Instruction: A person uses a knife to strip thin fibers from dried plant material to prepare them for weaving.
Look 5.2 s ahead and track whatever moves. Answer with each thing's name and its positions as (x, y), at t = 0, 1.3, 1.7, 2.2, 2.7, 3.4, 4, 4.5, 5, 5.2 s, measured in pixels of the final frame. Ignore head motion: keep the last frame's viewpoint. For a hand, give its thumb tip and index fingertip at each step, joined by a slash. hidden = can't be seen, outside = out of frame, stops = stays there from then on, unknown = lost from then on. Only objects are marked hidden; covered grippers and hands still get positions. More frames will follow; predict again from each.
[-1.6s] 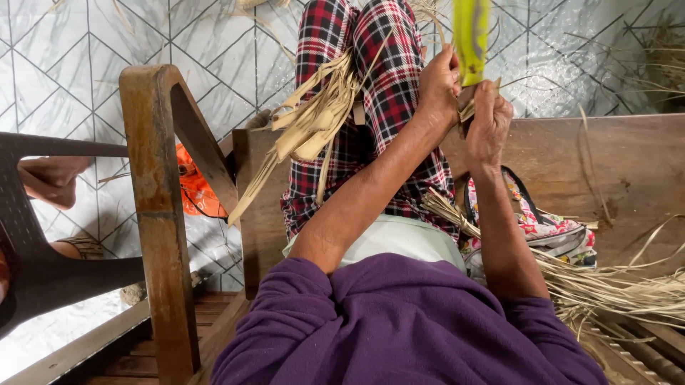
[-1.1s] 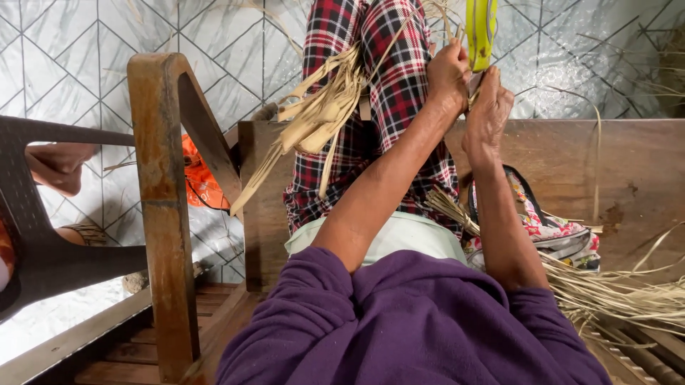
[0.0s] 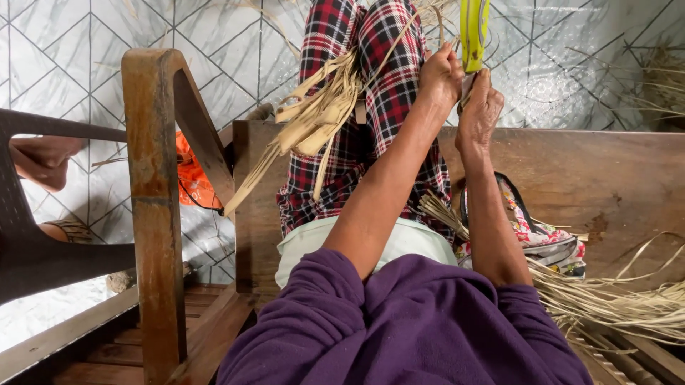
knife with yellow-green handle: (472, 60) (477, 90) (481, 53) (470, 124) (601, 162) (583, 187) stops
thin dried leaf strips: (464, 94) (465, 118) (471, 106) (455, 110) (456, 67) stops
left hand: (450, 44)/(452, 53) (450, 68)/(456, 81) (464, 93)/(460, 74) (437, 56)/(443, 67) (452, 67)/(461, 79) (456, 70)/(460, 85) stops
right hand: (486, 71)/(474, 101) (483, 104)/(466, 123) (493, 77)/(470, 92) (479, 139)/(463, 158) (586, 182)/(582, 188) (576, 199)/(552, 198) stops

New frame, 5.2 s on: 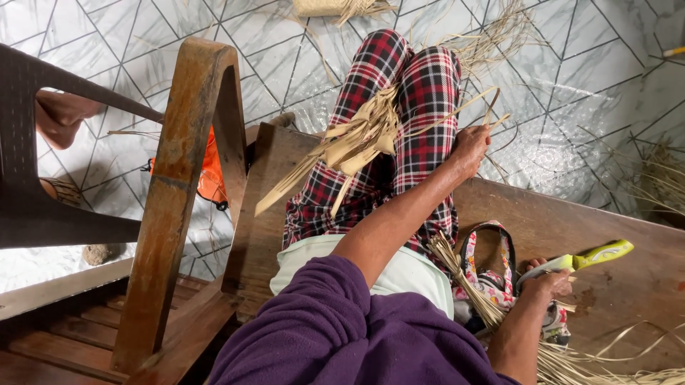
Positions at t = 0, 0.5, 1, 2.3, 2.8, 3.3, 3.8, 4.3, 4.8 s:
knife with yellow-green handle: (578, 262) (579, 260) (578, 261) (578, 262) (578, 261) (577, 260) (575, 267) (572, 279) (572, 279)
thin dried leaf strips: (489, 123) (491, 122) (490, 123) (491, 124) (492, 124) (502, 131) (499, 157) (480, 193) (490, 200)
left hand: (486, 129)/(485, 141) (488, 125)/(487, 142) (488, 126)/(486, 142) (489, 129)/(487, 143) (490, 128)/(489, 144) (501, 132)/(499, 152) (509, 167)/(504, 181) (461, 191)/(445, 204) (397, 201)/(387, 215)
right hand: (569, 270)/(551, 261) (570, 270)/(551, 259) (568, 271)/(551, 260) (570, 271)/(550, 261) (570, 270)/(552, 262) (565, 276)/(568, 275) (562, 229)/(630, 228) (457, 228)/(503, 225) (635, 186)/(603, 198)

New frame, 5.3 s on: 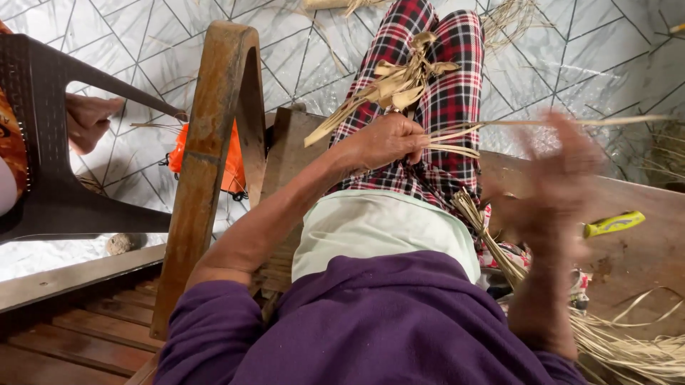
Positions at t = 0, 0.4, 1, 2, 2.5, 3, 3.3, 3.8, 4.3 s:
thin dried leaf strips: (466, 132) (430, 143) (425, 131) (402, 149) (422, 161) (426, 154) (418, 149) (401, 146) (416, 135)
left hand: (432, 140)/(413, 165) (419, 136)/(416, 160) (340, 149)/(338, 168) (319, 151)/(312, 176) (416, 160)/(405, 182) (390, 159)/(379, 179) (375, 148)/(365, 171) (335, 151)/(329, 174) (277, 105)/(259, 96)
right hand: (493, 148)/(533, 130) (448, 140)/(437, 136) (505, 101)/(510, 113) unknown

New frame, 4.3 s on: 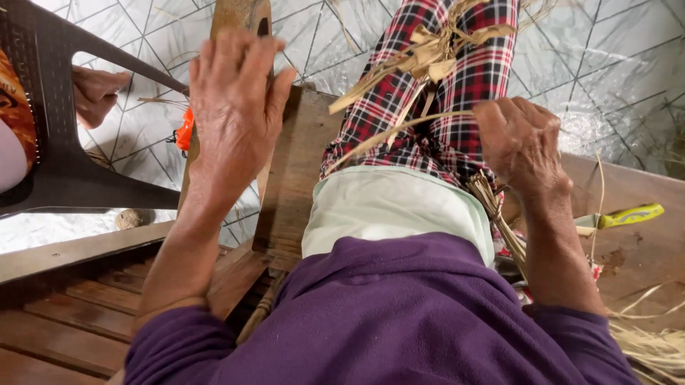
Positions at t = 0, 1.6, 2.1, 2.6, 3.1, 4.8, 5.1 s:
thin dried leaf strips: (439, 117) (492, 108) (507, 109) (532, 91) (491, 137) outside (665, 31)
left hand: (300, 76)/(280, 66) (470, 139)/(496, 109) (483, 109)/(465, 128) (327, 110)/(319, 140) (448, 137)/(431, 152) outside outside
right hand: (491, 111)/(485, 122) (491, 94)/(496, 104) (533, 103)/(544, 102) unknown

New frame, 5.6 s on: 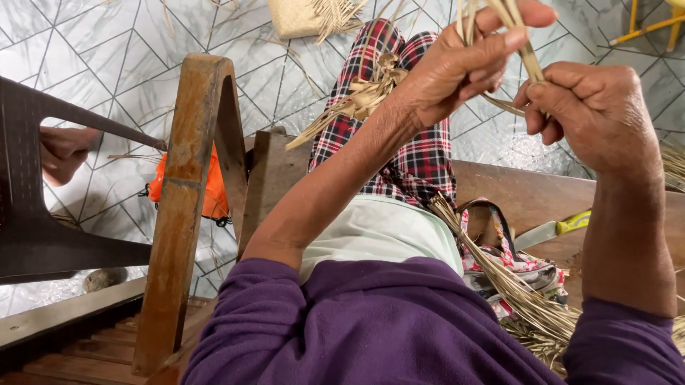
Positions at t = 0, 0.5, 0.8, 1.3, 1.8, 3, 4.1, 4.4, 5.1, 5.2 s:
thin dried leaf strips: (527, 56) (571, 46) (580, 34) (530, 72) (537, 44) (572, 47) (561, 73) (471, 93) (339, 171) (335, 168)
left hand: (520, 35)/(547, 19) outside/(451, 10) outside/(445, 1) (431, 63)/(507, 23) (523, 187)/(538, 142) (494, 38)/(526, 37) outside outside (152, 63)/(169, 70) (159, 70)/(175, 75)
right hand: (530, 86)/(516, 105) (593, 89)/(580, 108) (631, 82)/(601, 75) (658, 41)/(617, 57) outside/(614, 12) (567, 80)/(548, 97) (587, 139)/(574, 152) (547, 167)/(537, 174) (447, 222)/(444, 240) (443, 219)/(440, 236)

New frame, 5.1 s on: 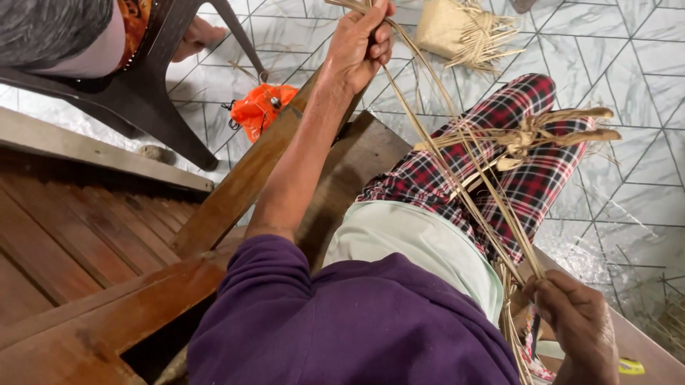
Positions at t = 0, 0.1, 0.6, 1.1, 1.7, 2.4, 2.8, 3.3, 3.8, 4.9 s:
thin dried leaf strips: (476, 182) (471, 178) (446, 178) (406, 173) (408, 167) (405, 166) (408, 164) (405, 163) (405, 161) (442, 174)
left hand: (384, 4)/(390, 17) (381, 13)/(388, 23) (351, 27)/(359, 33) (319, 48)/(328, 52) (311, 50)/(320, 54) (311, 50)/(320, 53) (310, 50)/(319, 52) (311, 49)/(318, 53) (312, 49)/(319, 52) (290, 26)/(306, 34)
right hand: (539, 283)/(524, 297) (535, 278)/(522, 292) (516, 279)/(500, 286) (473, 263)/(461, 273) (470, 246)/(459, 258) (468, 245)/(457, 257) (470, 245)/(458, 256) (470, 244)/(457, 256) (472, 246)/(461, 258) (538, 285)/(523, 290)

